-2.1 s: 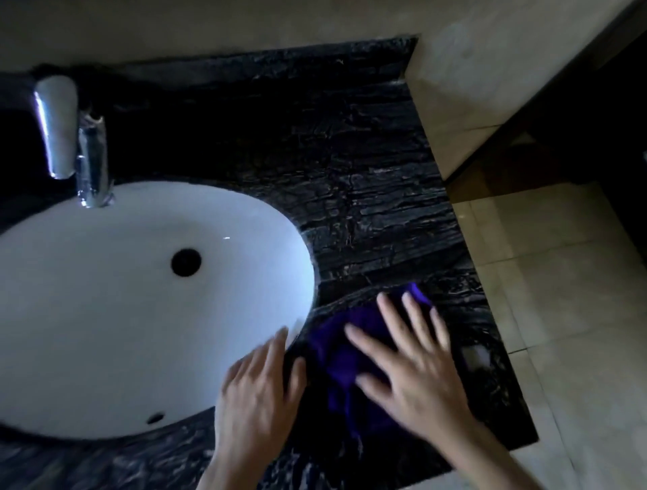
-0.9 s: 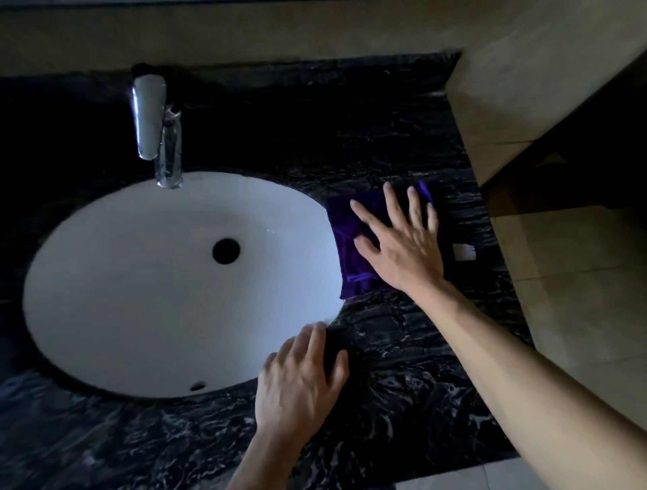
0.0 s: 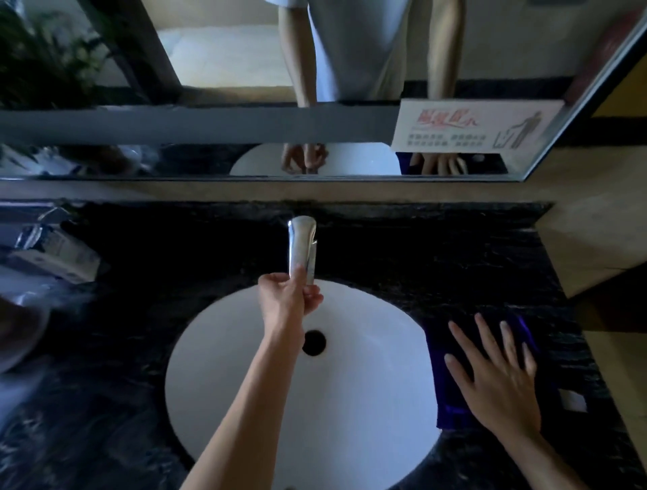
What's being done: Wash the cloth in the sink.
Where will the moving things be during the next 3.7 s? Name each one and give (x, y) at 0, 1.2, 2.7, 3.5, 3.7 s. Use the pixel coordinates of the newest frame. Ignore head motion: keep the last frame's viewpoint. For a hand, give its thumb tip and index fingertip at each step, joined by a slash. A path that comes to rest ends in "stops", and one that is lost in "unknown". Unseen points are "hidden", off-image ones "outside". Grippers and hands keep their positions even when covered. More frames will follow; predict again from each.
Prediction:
purple cloth: (475, 372) (497, 366) (301, 332) (331, 331) (332, 326)
left hand: (299, 261)/(300, 276) (306, 348)/(314, 349) (278, 352)/(279, 318) (313, 315)/(316, 317) (312, 309)/(316, 308)
right hand: (450, 358)/(456, 326) (442, 401)/(466, 354) (327, 348)/(321, 309) (352, 312)/(350, 312) (355, 311)/(350, 309)

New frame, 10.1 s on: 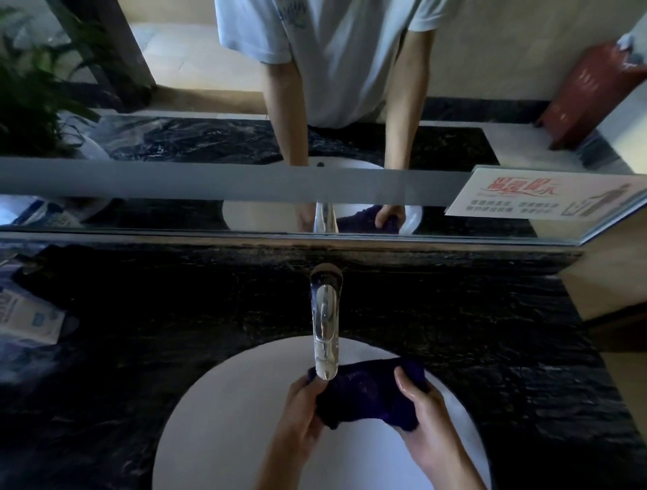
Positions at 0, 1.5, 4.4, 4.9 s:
purple cloth: (364, 393) (353, 390) (328, 395) (339, 396)
left hand: (331, 380)/(339, 379) (315, 355)/(327, 371) (294, 377)/(298, 372) (297, 371)/(311, 374)
right hand: (392, 371)/(381, 366) (386, 370)/(367, 368) (349, 380)/(344, 376) (365, 385)/(358, 375)

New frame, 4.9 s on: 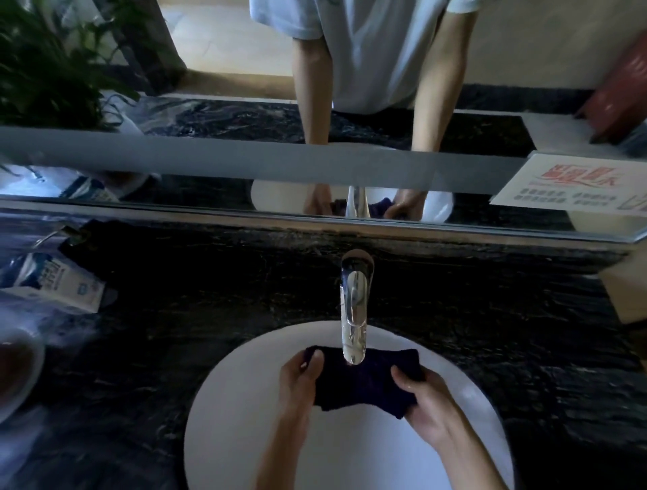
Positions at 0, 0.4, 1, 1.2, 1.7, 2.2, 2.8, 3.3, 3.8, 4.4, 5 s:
purple cloth: (362, 381) (320, 371) (373, 384) (368, 382) (356, 389) (359, 384) (344, 379) (347, 398) (319, 406) (344, 422) (356, 425)
left hand: (322, 354)/(335, 357) (285, 341)/(293, 351) (337, 367)/(343, 367) (323, 360)/(335, 361) (328, 355)/(367, 358) (326, 350)/(360, 355) (330, 356)/(361, 349) (323, 374)/(353, 366) (298, 390)/(309, 378) outside/(338, 400) (333, 388)/(380, 429)
right hand: (389, 373)/(381, 362) (351, 356)/(341, 357) (400, 368)/(394, 360) (395, 369)/(384, 360) (369, 379)/(360, 364) (409, 357)/(402, 360) (346, 327)/(350, 351) (385, 376)/(346, 377) (355, 391)/(341, 380) (317, 420)/(339, 383) (363, 396)/(347, 386)

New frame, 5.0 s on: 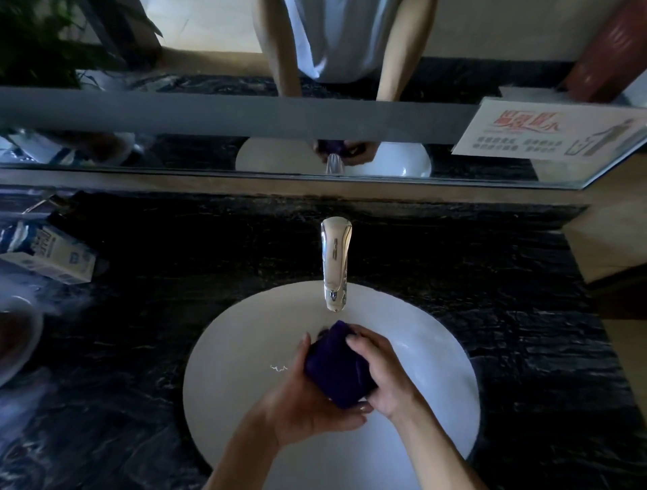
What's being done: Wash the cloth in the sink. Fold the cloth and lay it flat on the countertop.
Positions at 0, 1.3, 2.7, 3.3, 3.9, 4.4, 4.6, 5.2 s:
purple cloth: (340, 366) (345, 375) (304, 384) (351, 417) outside outside outside (580, 480)
left hand: (318, 335)/(361, 369) (360, 377)/(357, 378) (281, 381)/(303, 361) (304, 418)/(295, 383) outside outside (563, 455)/(538, 489) (526, 426)/(526, 426)
right hand: (345, 340)/(332, 334) (339, 349)/(334, 352) (332, 381)/(323, 363) (408, 399)/(404, 373) outside outside outside (624, 413)/(615, 412)

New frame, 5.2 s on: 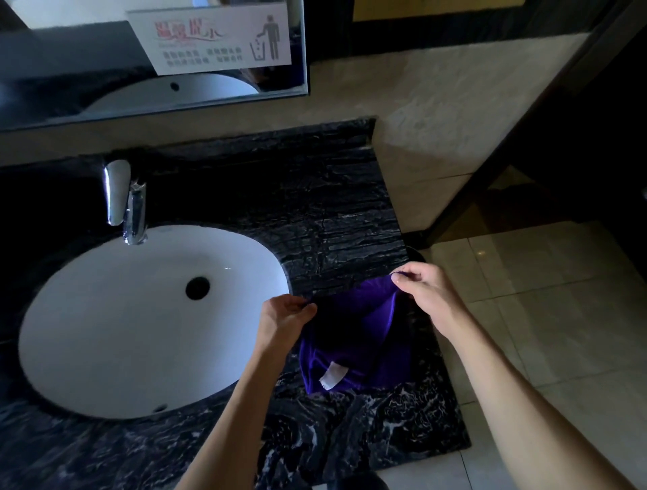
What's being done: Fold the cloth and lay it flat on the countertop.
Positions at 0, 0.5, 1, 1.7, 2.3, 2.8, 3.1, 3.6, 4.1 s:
purple cloth: (356, 335) (340, 250) (339, 228) (343, 254) (351, 308) stops
left hand: (314, 305)/(310, 304) (297, 224)/(290, 218) (345, 262)/(335, 236) (315, 320)/(322, 307) (298, 406)/(306, 388) (314, 401)/(300, 411) (296, 322)/(299, 320) (311, 291)/(309, 302) (302, 273)/(298, 281)
right hand: (394, 278)/(389, 280) (378, 201)/(377, 206) (378, 215)/(361, 198) (412, 280)/(404, 274) (418, 384)/(419, 388) (424, 381)/(430, 385) (412, 375)/(422, 376) (406, 345)/(419, 355) (387, 275)/(400, 287)

